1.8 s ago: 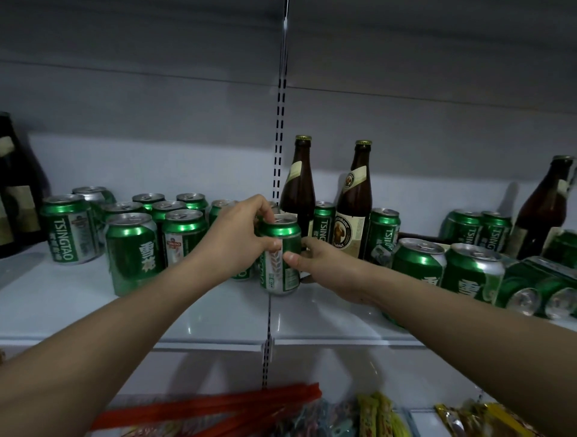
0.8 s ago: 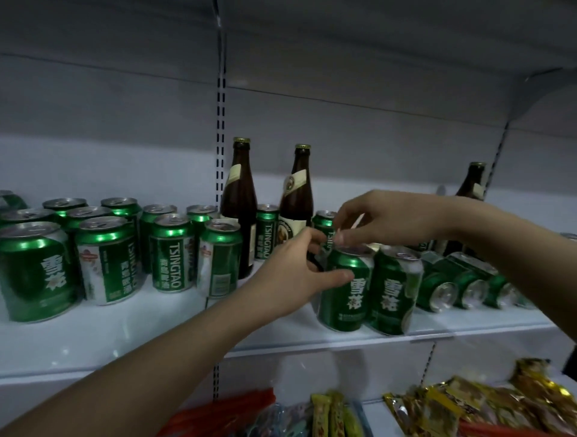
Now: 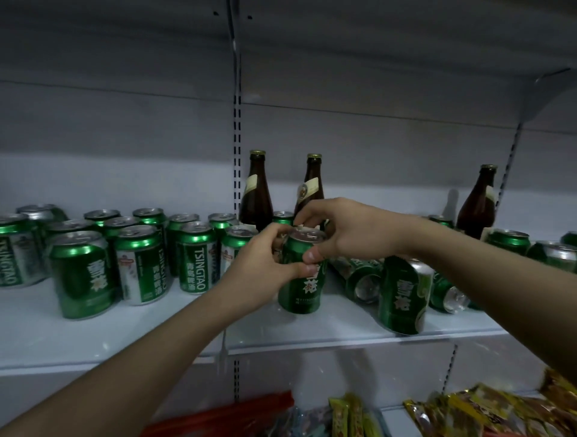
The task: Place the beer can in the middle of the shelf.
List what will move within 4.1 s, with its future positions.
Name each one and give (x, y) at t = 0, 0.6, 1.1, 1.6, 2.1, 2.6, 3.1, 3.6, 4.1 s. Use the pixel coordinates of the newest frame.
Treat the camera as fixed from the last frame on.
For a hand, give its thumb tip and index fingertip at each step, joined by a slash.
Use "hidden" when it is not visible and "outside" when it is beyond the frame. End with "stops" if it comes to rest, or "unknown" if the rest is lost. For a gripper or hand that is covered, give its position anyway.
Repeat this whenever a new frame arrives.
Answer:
green Snow beer can: (303, 272) (158, 289) (155, 276) (155, 271) (158, 265) stops
green Snow beer can: (406, 295) (406, 295) (406, 295) (406, 295) (406, 295) (413, 290) (366, 265) (291, 267) (293, 259)
left hand: (316, 268)/(301, 229) (174, 283)/(161, 243) (153, 267)/(138, 229) (161, 244)/(152, 209) (321, 244)/(307, 215) (424, 283)/(401, 243) (380, 257)/(360, 198) (300, 260)/(300, 248) (296, 268)/(302, 228)
right hand: (300, 254)/(292, 220) (149, 272)/(152, 244) (135, 257)/(144, 234) (146, 212)/(162, 207) (306, 204)/(304, 209) (406, 266)/(397, 249) (365, 235)/(371, 216) (293, 245)/(303, 236) (290, 279)/(293, 251)

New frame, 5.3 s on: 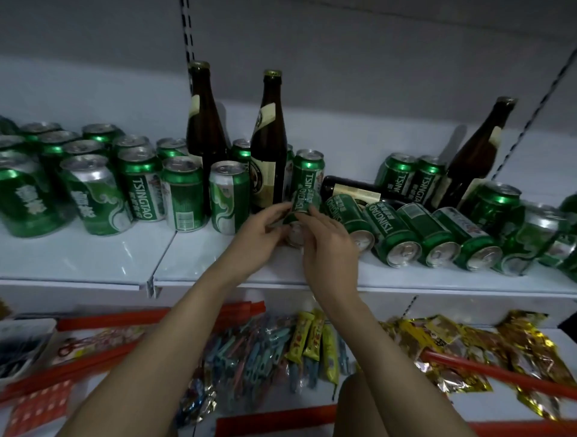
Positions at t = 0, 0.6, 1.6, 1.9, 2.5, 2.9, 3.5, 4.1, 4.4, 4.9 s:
green Tsingtao beer can: (297, 225) (284, 214) (277, 197) stops
green Tsingtao beer can: (350, 223) (350, 223) (350, 223) (350, 223) (351, 225) (346, 231) (333, 199) (323, 195) stops
left hand: (287, 225)/(294, 200) (266, 196)/(271, 194) (283, 221)/(279, 178) (302, 224)/(318, 213) (330, 209)/(337, 193) (320, 242)/(351, 201) (337, 217)/(318, 179) (347, 217)/(350, 175) (390, 240)/(378, 207) (376, 229)/(384, 208)
right hand: (309, 234)/(299, 211) (299, 242)/(292, 185) (291, 234)/(299, 191) (334, 222)/(327, 203) (350, 255)/(348, 221) (337, 252)/(352, 217) (322, 196)/(334, 176) (339, 199)/(337, 163) (392, 191)/(383, 189) (377, 195)/(371, 200)

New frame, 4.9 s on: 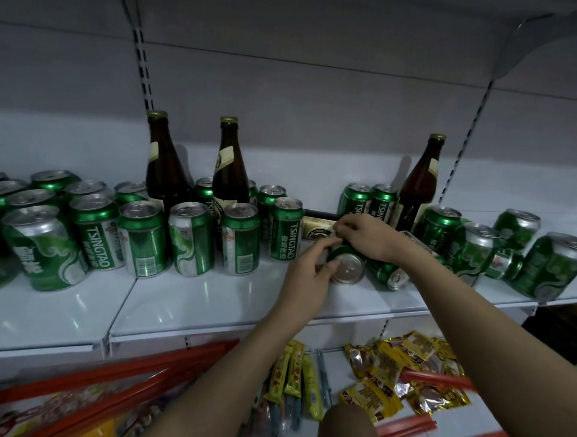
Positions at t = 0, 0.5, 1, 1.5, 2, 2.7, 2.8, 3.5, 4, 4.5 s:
green Tsingtao beer can: (346, 260) (317, 213) (287, 243) (229, 264) (207, 259) stops
green Tsingtao beer can: (388, 273) (388, 273) (388, 273) (388, 273) (388, 273) (391, 257) (391, 256) (380, 247) (333, 252) (283, 256)
left hand: (338, 259)/(343, 239) (285, 192)/(293, 188) (304, 229)/(289, 200) (247, 249)/(240, 226) (218, 233)/(211, 201) (360, 250)/(357, 232) (370, 244)/(362, 225) (352, 252)/(369, 220) (344, 261)/(347, 199) (299, 251)/(301, 215)
right hand: (337, 225)/(333, 229) (335, 238)/(326, 203) (299, 268)/(299, 234) (239, 286)/(244, 254) (226, 272)/(236, 255) (393, 256)/(395, 241) (392, 267)/(398, 245) (375, 263)/(382, 231) (321, 226)/(335, 207) (292, 256)/(297, 223)

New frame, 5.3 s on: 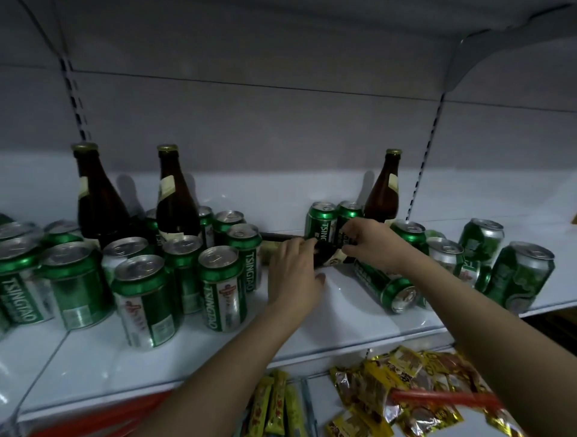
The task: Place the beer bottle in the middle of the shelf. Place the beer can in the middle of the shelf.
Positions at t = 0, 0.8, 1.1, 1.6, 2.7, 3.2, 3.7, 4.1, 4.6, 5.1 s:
brown beer bottle with cream label: (290, 249) (301, 243) (306, 230) (300, 207) (295, 211) stops
green Tsingtao beer can: (386, 285) (386, 285) (386, 285) (386, 285) (386, 285) (391, 280) (386, 278) (370, 270) (317, 275) (280, 279)
left hand: (322, 268)/(314, 233) (316, 256)/(307, 223) (320, 241)/(298, 210) (306, 236)/(279, 204) (342, 249)/(337, 219) (401, 300)/(375, 252) (399, 275)/(371, 256) (375, 242)/(370, 260) (329, 272)/(319, 227) (286, 275)/(283, 238)
right hand: (342, 248)/(342, 230) (329, 262)/(329, 242) (331, 232)/(327, 213) (306, 194)/(320, 148) (356, 204)/(357, 187) (410, 294)/(407, 268) (402, 311)/(407, 264) (358, 291)/(380, 256) (311, 287)/(323, 262) (274, 291)/(289, 260)

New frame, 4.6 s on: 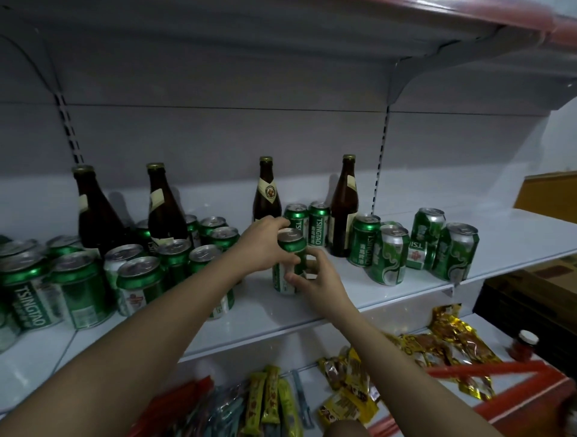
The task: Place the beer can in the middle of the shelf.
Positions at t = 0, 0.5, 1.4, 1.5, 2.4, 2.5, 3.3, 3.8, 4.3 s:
green Tsingtao beer can: (289, 261) (259, 268) stops
green Snow beer can: (390, 255) (390, 255) (393, 254) (391, 254) (302, 259) (298, 257) stops
green Tsingtao beer can: (364, 240) (364, 240) (364, 240) (364, 240) (364, 240) (364, 240) (369, 238) (343, 248) (320, 251)
left hand: (300, 259)/(290, 224) (264, 266)/(260, 235) (403, 242)/(385, 219) (402, 243)/(387, 221) (311, 247)/(298, 243) (306, 247)/(294, 242) (376, 236)/(374, 217) (355, 234)/(352, 220) (339, 239)/(340, 218)
right hand: (286, 274)/(295, 252) (255, 280)/(267, 254) (400, 256)/(413, 239) (393, 262)/(406, 242) (303, 264)/(315, 244) (298, 263)/(310, 243) (362, 245)/(377, 229) (341, 253)/(357, 236) (337, 267)/(335, 258)

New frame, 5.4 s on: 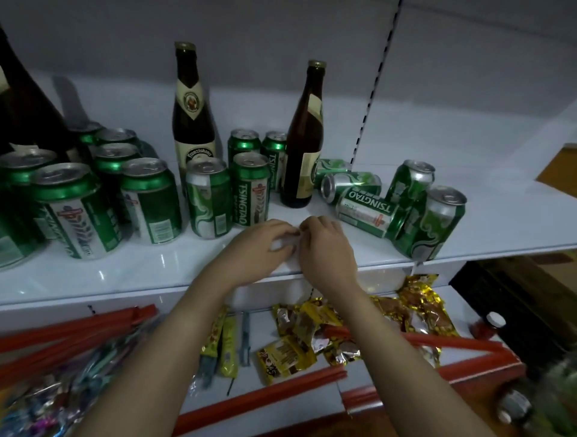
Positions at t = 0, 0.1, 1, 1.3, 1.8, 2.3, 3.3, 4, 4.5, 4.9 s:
green Tsingtao beer can: (369, 212) (369, 212) (367, 212) (367, 211) (347, 183) (318, 189) (293, 195) stops
green Snow beer can: (351, 185) (351, 185) (351, 185) (351, 185) (351, 185) (351, 185) (351, 185) (356, 183) (375, 158) (403, 137)
left hand: (293, 242)/(300, 228) (293, 241)/(300, 226) (351, 227)/(350, 186) (351, 223)/(352, 190) (356, 207)/(346, 172) (332, 208)/(311, 185) (361, 197)/(357, 170) (343, 196)/(340, 164) (372, 185)/(352, 155) (405, 160)/(380, 118)
right hand: (307, 231)/(305, 232) (307, 231)/(306, 230) (362, 224)/(370, 200) (366, 232)/(360, 196) (370, 198)/(341, 163) (323, 185)/(328, 165) (378, 143)/(374, 135) (369, 198)/(355, 174) (387, 162)/(369, 141) (417, 143)/(395, 105)

